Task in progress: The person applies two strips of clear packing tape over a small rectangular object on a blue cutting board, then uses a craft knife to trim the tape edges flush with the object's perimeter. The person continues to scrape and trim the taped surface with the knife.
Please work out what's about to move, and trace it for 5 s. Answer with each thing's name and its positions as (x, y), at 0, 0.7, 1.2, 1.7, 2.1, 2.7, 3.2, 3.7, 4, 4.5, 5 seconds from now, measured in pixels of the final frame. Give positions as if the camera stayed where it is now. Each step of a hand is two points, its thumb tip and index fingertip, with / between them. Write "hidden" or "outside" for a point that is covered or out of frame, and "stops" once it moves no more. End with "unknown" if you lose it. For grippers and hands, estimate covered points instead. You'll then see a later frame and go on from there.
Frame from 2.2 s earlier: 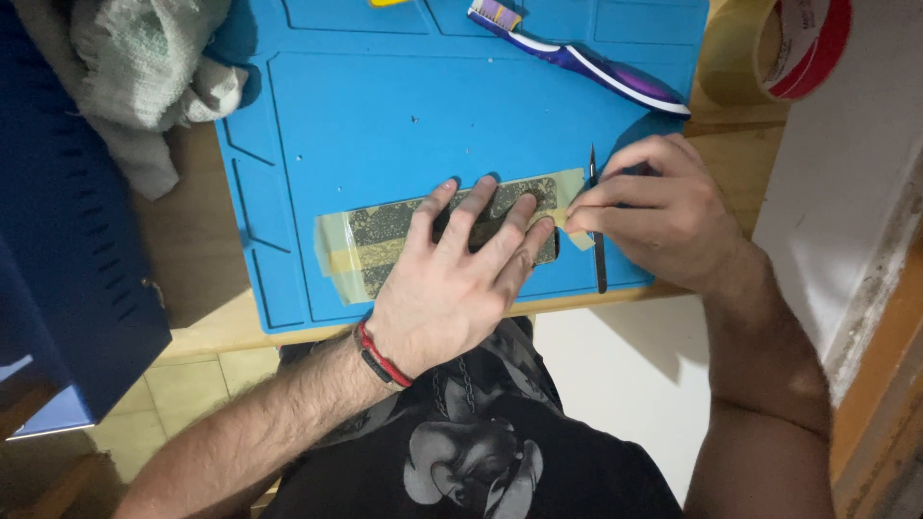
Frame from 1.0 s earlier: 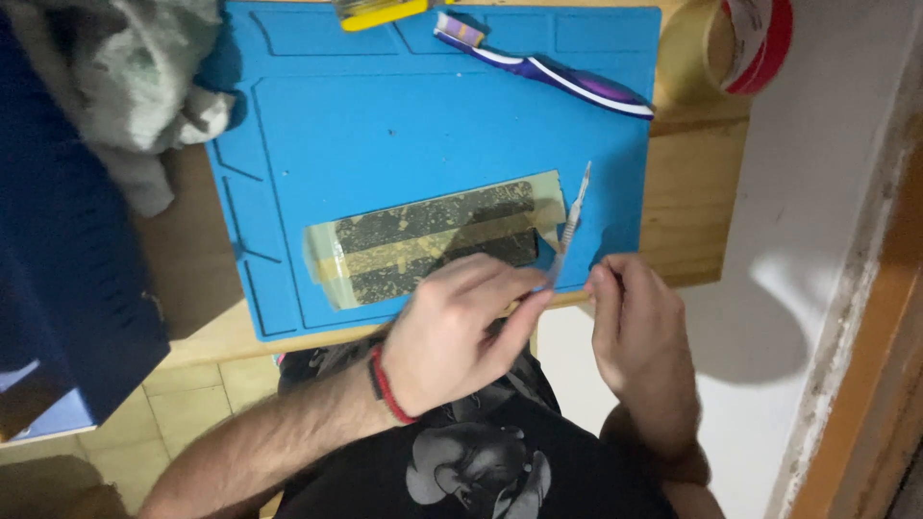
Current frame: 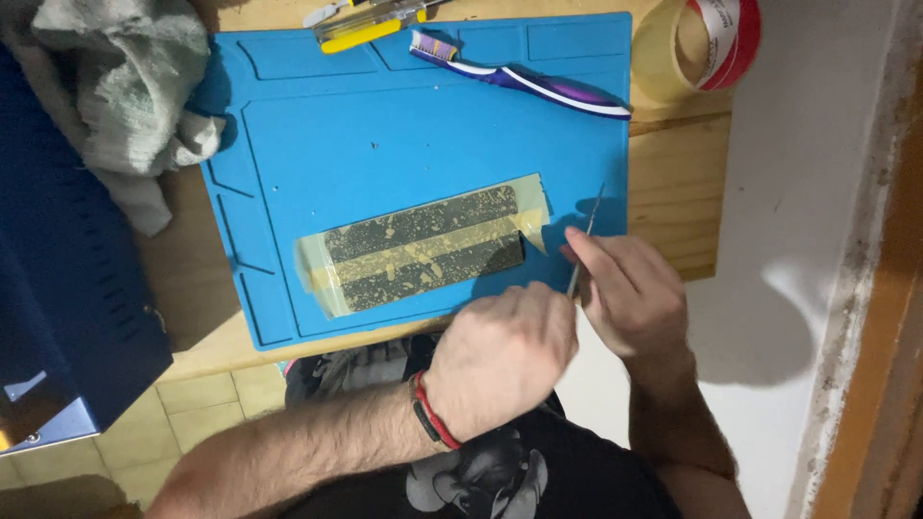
metal craft knife: (584, 248) (563, 261) (536, 268) (536, 271) (540, 296) (594, 292) (579, 215) stops
yellowish tape offcut: (531, 211) (531, 211) (531, 211) (531, 211) (531, 211) (531, 211) (526, 210) (564, 110) (553, 184) (535, 283) (507, 293)
left hand: (562, 313)/(551, 336) (508, 264)/(506, 216) (500, 259)/(501, 218) (500, 259)/(501, 217) (503, 259)/(501, 216) (500, 258)/(502, 218) (490, 269)/(504, 229) (489, 270)/(504, 232) (490, 271)/(467, 261) (511, 286)/(526, 275) (500, 303)/(510, 282)
right hand: (593, 256)/(572, 236) (551, 267)/(563, 247) (534, 263)/(533, 251) (532, 261)/(527, 249) (538, 292)/(534, 282) (595, 283)/(586, 277) (541, 219)/(528, 214) (563, 96)/(558, 109) (549, 182)/(543, 177) (556, 264)/(547, 275) (529, 333)/(511, 294)

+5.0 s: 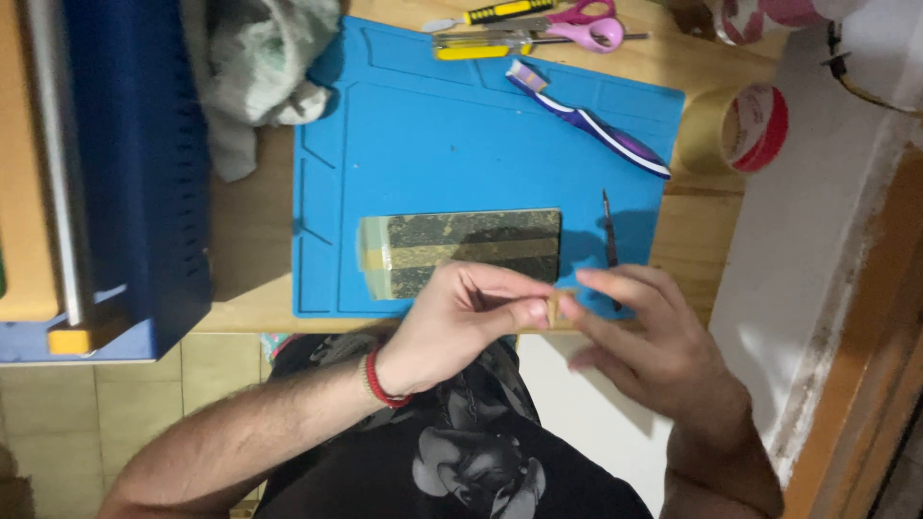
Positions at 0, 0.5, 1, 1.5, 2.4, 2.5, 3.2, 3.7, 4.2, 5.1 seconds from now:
tape-covered black rectangular phone panel: (473, 251) (473, 251) (470, 252) (508, 265) (432, 250) (441, 250) (469, 235) (478, 248) (467, 252) (465, 251)
metal craft knife: (611, 249) (611, 249) (611, 249) (611, 249) (596, 249) (604, 255) (696, 285) (646, 226) (648, 216) (697, 263)
yellowish tape offcut: (557, 304) (527, 353) (632, 110) (617, 84) stops
yellowish tape offcut: (374, 257) (374, 257) hidden hidden (541, 296) (550, 292) (574, 248) (587, 234) (564, 236) (569, 234)
left hand: (552, 312)/(563, 294) (531, 354)/(532, 341) (467, 287)/(471, 220) (452, 252)/(494, 221) (464, 276)/(419, 296) (475, 280)/(431, 306) (516, 294)/(544, 197) (544, 288)/(526, 207) (535, 295)/(529, 212) (529, 281)/(559, 233)
right hand: (568, 346)/(563, 306) (534, 379)/(553, 344) (665, 99)/(675, 88) (676, 144)/(682, 113) (602, 296)/(599, 274) (621, 314)/(600, 278) (734, 292)/(718, 270) (610, 255)/(617, 267) (552, 240)/(602, 271) (742, 356)/(690, 252)

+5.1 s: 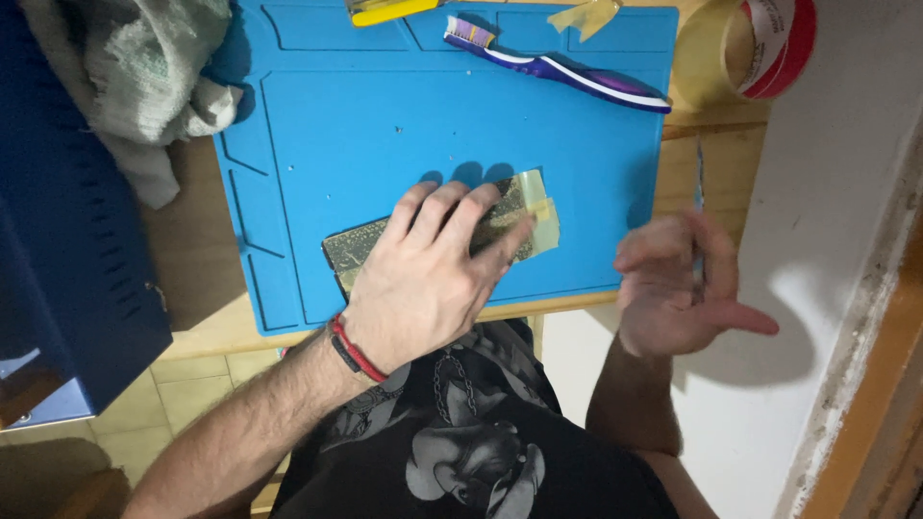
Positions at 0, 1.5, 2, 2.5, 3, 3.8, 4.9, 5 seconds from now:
metal craft knife: (699, 223) (601, 301) (573, 272) (545, 271) (540, 266) (554, 325) (579, 232) (579, 232)
yellowish tape offcut: (539, 211) (512, 207) (512, 207) (512, 207) (512, 207) (512, 207) (511, 209) (508, 202)
left hand: (503, 267)/(528, 211) (531, 289)/(528, 259) (492, 267)/(499, 227) (507, 263)/(506, 207) (505, 262)/(506, 207) (509, 260)/(508, 206) (494, 273)/(511, 229) (491, 273)/(509, 230)
right hand: (757, 331)/(689, 211) (586, 277)/(589, 265) (564, 250)/(562, 233) (534, 236)/(530, 218) (533, 235)/(529, 217) (548, 292)/(539, 281) (543, 227)/(540, 229) (543, 190)/(540, 203)

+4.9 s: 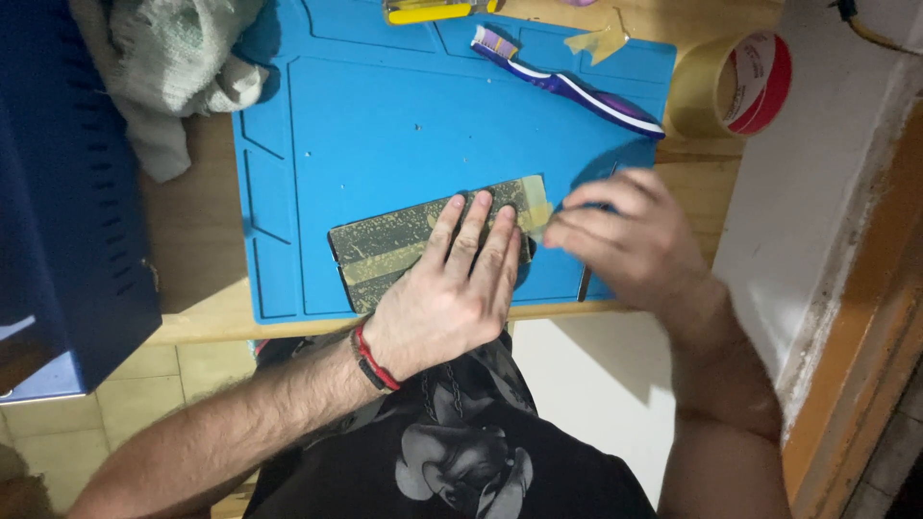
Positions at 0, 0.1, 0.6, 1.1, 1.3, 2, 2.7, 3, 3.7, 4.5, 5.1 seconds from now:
yellowish tape offcut: (538, 208) (534, 201) (544, 228) (526, 247) (526, 260) hidden hidden hidden hidden hidden hidden
left hand: (504, 272)/(522, 231) (501, 272)/(519, 232) (537, 293)/(509, 204) (519, 266)/(545, 228) (513, 291)/(530, 248) (537, 410)/(527, 369) (490, 370)/(501, 327) (462, 393)/(468, 329) (453, 398)/(430, 375) (435, 299)/(432, 227) (444, 291)/(436, 229)
right hand: (554, 231)/(549, 233) (556, 196)/(550, 209) (624, 172)/(594, 195) (553, 275)/(536, 249) (527, 338)/(530, 280) (539, 398)/(541, 389) (490, 389)/(480, 373) (450, 408)/(440, 369) (746, 290)/(736, 284) (530, 302)/(529, 311) (513, 316)/(510, 311)

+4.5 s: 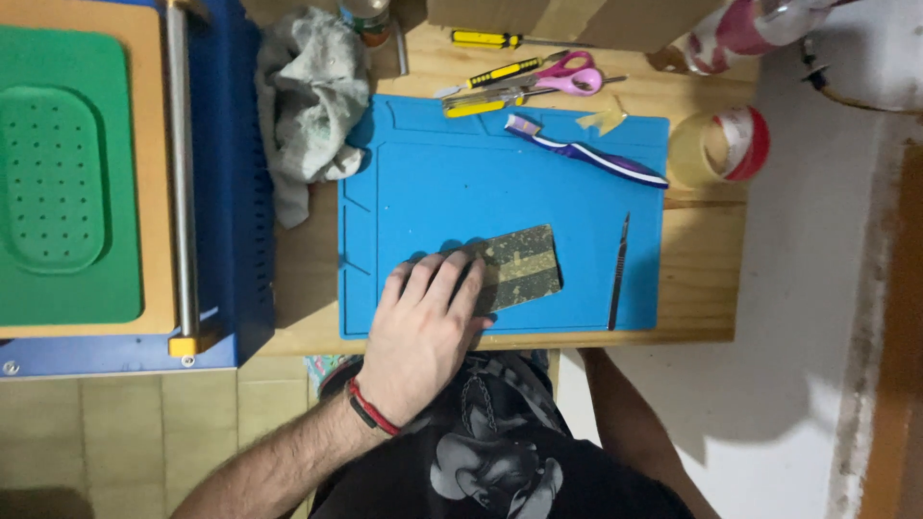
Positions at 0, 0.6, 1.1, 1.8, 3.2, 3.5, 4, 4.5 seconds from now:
metal craft knife: (619, 271) (619, 271) (619, 271) (607, 271) (578, 222) (575, 233) (595, 215) (598, 213)
left hand: (484, 324)/(482, 263) (491, 317)/(484, 266) (490, 315)/(494, 277) (491, 312)/(494, 274) (520, 345)/(512, 274) (522, 346)/(514, 271) (535, 349)/(514, 259) (538, 343)/(515, 256)
right hand: (570, 353)/(570, 361) (554, 367)/(551, 363) (602, 368)/(603, 376) (623, 288)/(627, 284) (536, 243)/(549, 240) (533, 246)/(547, 243) (552, 233)/(565, 229) (555, 229)/(568, 226)

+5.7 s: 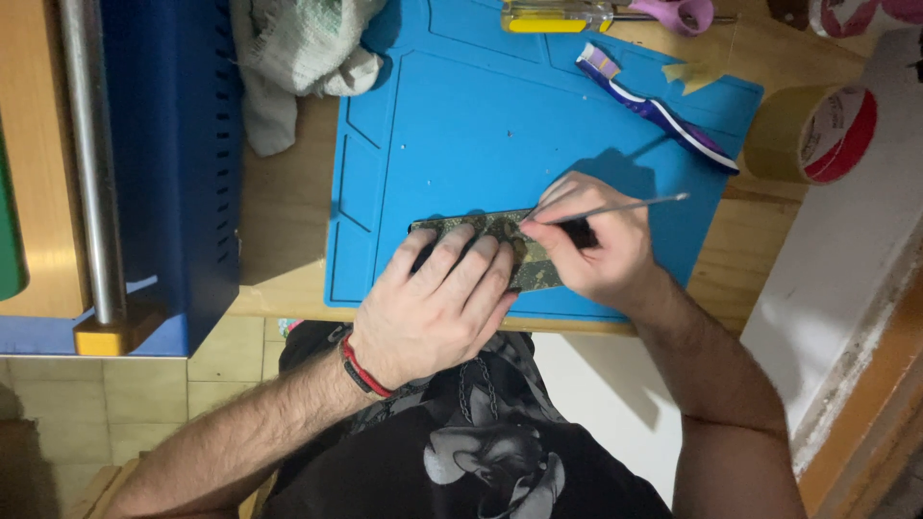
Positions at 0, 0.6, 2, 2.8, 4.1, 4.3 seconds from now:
metal craft knife: (598, 212) (640, 174) (609, 207) (647, 177) (630, 236) (632, 210)
left hand: (518, 292)/(510, 247) (531, 293)/(513, 229) (530, 290)/(516, 256) (531, 291)/(525, 234) (446, 319)/(411, 282) (449, 304)/(382, 208)
right hand: (524, 219)/(542, 217) (558, 197)/(574, 192) (538, 227)/(553, 226) (566, 208)/(579, 205) (626, 250)/(652, 298) (629, 229)/(654, 280)

